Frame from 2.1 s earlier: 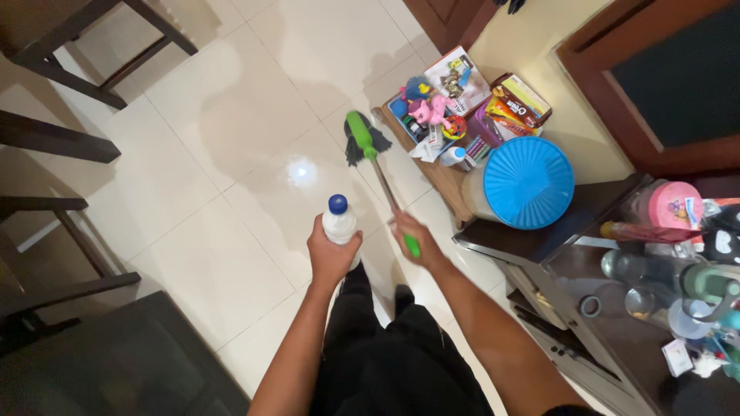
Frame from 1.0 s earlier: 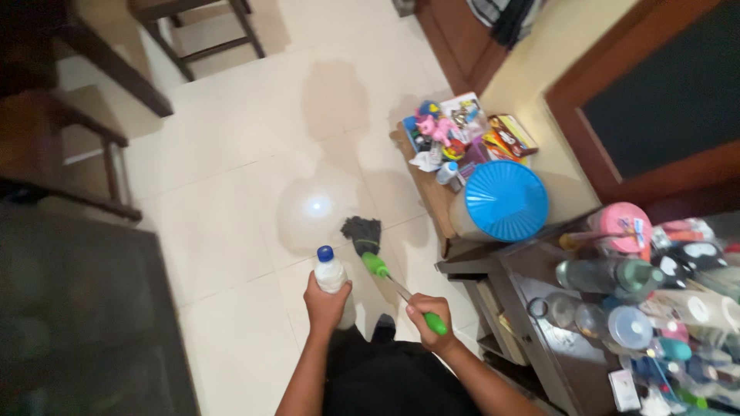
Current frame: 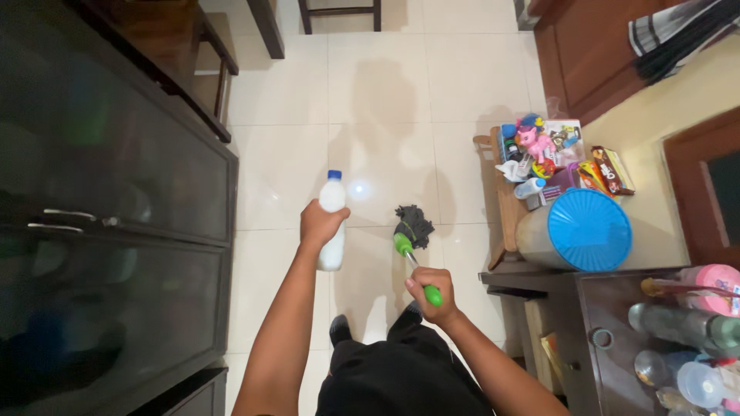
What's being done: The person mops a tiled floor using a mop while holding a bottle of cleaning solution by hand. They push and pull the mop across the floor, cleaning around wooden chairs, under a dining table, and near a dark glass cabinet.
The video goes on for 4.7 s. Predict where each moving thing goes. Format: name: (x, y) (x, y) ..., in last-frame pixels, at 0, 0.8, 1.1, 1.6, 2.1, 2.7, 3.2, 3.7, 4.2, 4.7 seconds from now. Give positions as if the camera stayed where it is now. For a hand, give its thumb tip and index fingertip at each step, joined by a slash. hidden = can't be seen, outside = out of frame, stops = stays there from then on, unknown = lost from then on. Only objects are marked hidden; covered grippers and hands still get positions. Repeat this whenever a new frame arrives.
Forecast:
green-handled mop with grey string head: (405, 246) (367, 260) (345, 279) (293, 269) (309, 234) (323, 104) (344, 124) (319, 250) (308, 243) (318, 174)
plastic bottle of white liquid with blue cap: (332, 216) (331, 202) (305, 217) (252, 284) (262, 271) (285, 224) (282, 230) (254, 282) (259, 265) (267, 225)
left hand: (347, 212)/(332, 208) (346, 203)/(332, 196) (320, 217)/(301, 208) (266, 284)/(251, 273) (276, 272)/(262, 264) (300, 220)/(283, 215) (298, 229)/(282, 221) (271, 284)/(255, 272) (276, 266)/(260, 255) (284, 220)/(265, 217)
right hand: (409, 280)/(421, 294) (372, 301)/(383, 314) (356, 323)/(371, 338) (330, 305)/(342, 323) (325, 311)/(333, 317) (338, 178)/(343, 175) (348, 183)/(352, 189) (342, 298)/(343, 308) (310, 267)/(319, 276) (352, 145)/(361, 162)

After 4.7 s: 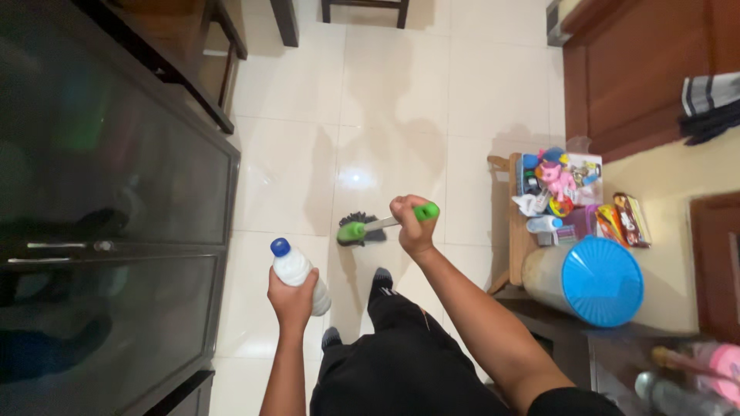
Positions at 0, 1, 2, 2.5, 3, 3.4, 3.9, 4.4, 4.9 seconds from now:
green-handled mop with grey string head: (360, 230) (338, 207) (313, 317) (351, 216) (367, 247) (347, 393) outside outside (370, 318)
plastic bottle of white liquid with blue cap: (296, 273) (277, 308) (227, 367) (252, 344) (288, 334) (287, 392) outside outside outside
left hand: (314, 270)/(293, 263) (295, 307)/(276, 294) (246, 370)/(228, 353) (270, 343)/(252, 330) (308, 334)/(289, 319) (306, 396)/(289, 377) outside outside outside
right hand: (398, 205)/(405, 223) (371, 247)/(371, 258) outside (360, 282)/(367, 283) (380, 282)/(381, 291) outside outside outside (397, 404)/(404, 402)

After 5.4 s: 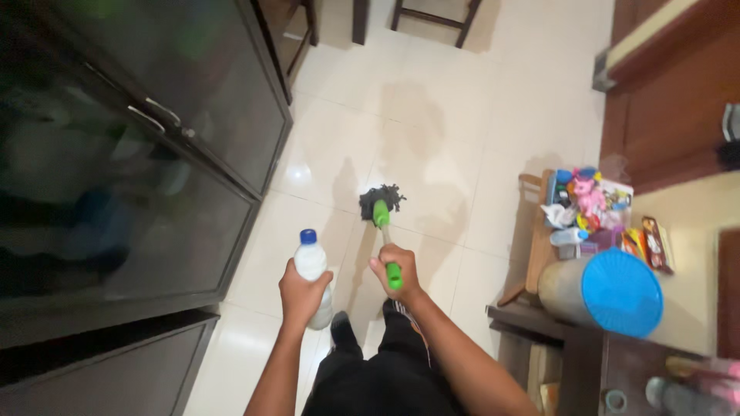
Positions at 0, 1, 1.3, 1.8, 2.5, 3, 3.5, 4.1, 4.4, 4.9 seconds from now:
green-handled mop with grey string head: (383, 220) (369, 171) (355, 150) (315, 157) (300, 189) (292, 201) (328, 345) (309, 388) (277, 346) (286, 267)
plastic bottle of white liquid with blue cap: (312, 269) (308, 198) (291, 213) (263, 210) (226, 269) (222, 286) (260, 337) (251, 369) (218, 347) (199, 335)
left hand: (329, 272)/(311, 260) (322, 193)/(303, 192) (308, 209)/(286, 207) (280, 208)/(261, 202) (242, 272)/(226, 261) (239, 289)/(224, 275) (277, 341)/(261, 324) (269, 376)/(256, 355) (234, 354)/(221, 335) (214, 342)/(204, 323)
right hand: (373, 258)/(388, 268) (391, 193)/(410, 200) (381, 141)/(401, 157) (357, 137)/(365, 162) (319, 265)/(320, 262) (296, 239)/(304, 250) (347, 354)/(353, 369) (319, 408)/outside (297, 405)/outside (266, 351)/(268, 350)

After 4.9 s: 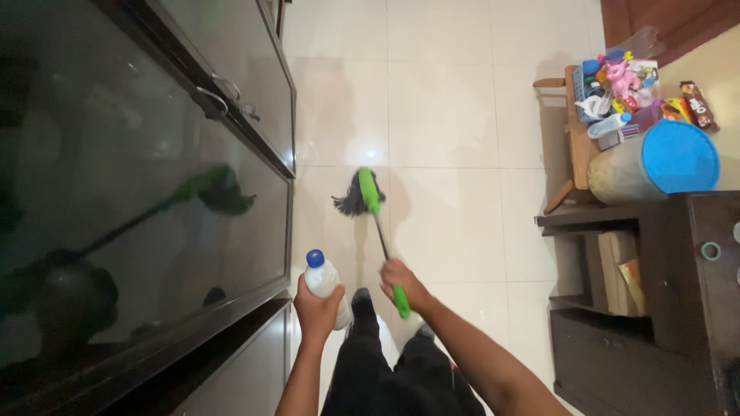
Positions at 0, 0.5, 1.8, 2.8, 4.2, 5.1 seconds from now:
green-handled mop with grey string head: (373, 205) (357, 135) (382, 285) (359, 370) (314, 306) outside
plastic bottle of white liquid with blue cap: (324, 283) (327, 306) (338, 384) outside outside outside
left hand: (341, 285)/(322, 272) (342, 304)/(323, 294) (355, 381)/(333, 365) outside outside/(297, 398) outside
right hand: (381, 285)/(384, 283) (376, 133)/(369, 140) (411, 347)/(416, 352) outside (348, 358)/(356, 361) outside

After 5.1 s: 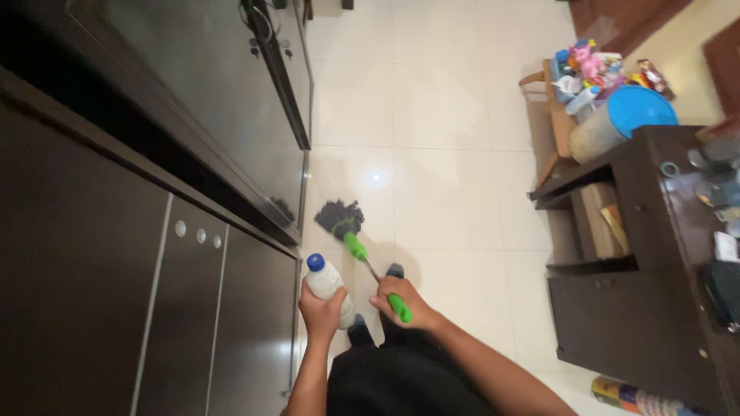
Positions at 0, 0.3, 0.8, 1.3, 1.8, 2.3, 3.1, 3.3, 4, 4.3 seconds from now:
green-handled mop with grey string head: (360, 252) (379, 323) (418, 314) (462, 319) (448, 250) (457, 204) (544, 309) (570, 359) (625, 403) (613, 397)
plastic bottle of white liquid with blue cap: (327, 285) (332, 312) (360, 357) (430, 350) (431, 299) (408, 274) (474, 303) (495, 319) (552, 309) (548, 302)
left hand: (342, 286)/(326, 276) (350, 312)/(330, 296) (378, 354)/(356, 338) (449, 355)/(426, 334) (449, 306)/(431, 287) (424, 281)/(408, 263) (492, 312)/(472, 289) (512, 326)/(490, 307) (571, 314)/(547, 301) (567, 306)/(544, 293)
right hand: (372, 299)/(389, 304) (377, 334)/(394, 344) (440, 370)/(460, 381) (473, 384)/(490, 389) (455, 346)/(461, 344) (429, 246)/(438, 252) (509, 335)/(521, 348) (547, 393)/(561, 404) outside outside

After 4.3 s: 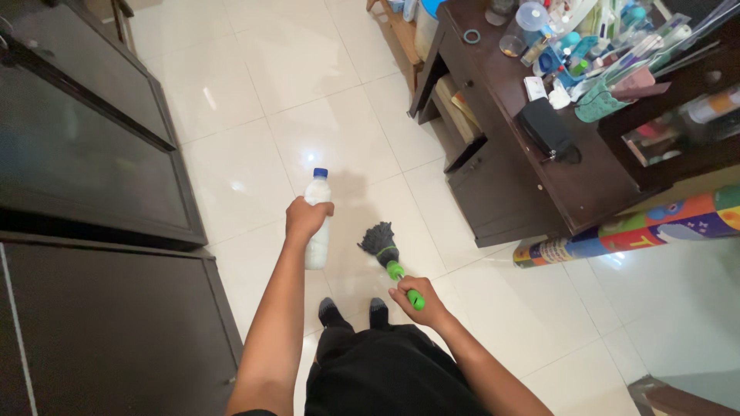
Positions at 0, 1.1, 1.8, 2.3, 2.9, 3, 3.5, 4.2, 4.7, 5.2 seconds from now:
green-handled mop with grey string head: (394, 269) (349, 261) (280, 227) (276, 209) (287, 247) (293, 261) (324, 323) (329, 192) (325, 227) (311, 311)
plastic bottle of white liquid with blue cap: (318, 214) (291, 214) (261, 269) (249, 293) (250, 329) (250, 338) (269, 380) (299, 349) (302, 313) (272, 366)
left hand: (330, 211)/(320, 207) (303, 216)/(290, 207) (276, 267)/(257, 259) (262, 285)/(244, 281) (263, 321)/(245, 318) (263, 331)/(246, 326) (284, 377)/(266, 366) (312, 344)/(293, 335) (316, 308)/(298, 301) (287, 363)/(270, 354)
right hand: (392, 291)/(406, 299) (352, 244)/(357, 259) (317, 226)/(331, 243) (294, 225)/(296, 228) (306, 276)/(317, 281) (310, 304)/(321, 306) (336, 398)/(349, 399) (335, 243)/(344, 240) (314, 285)/(331, 281) (332, 301)/(336, 308)

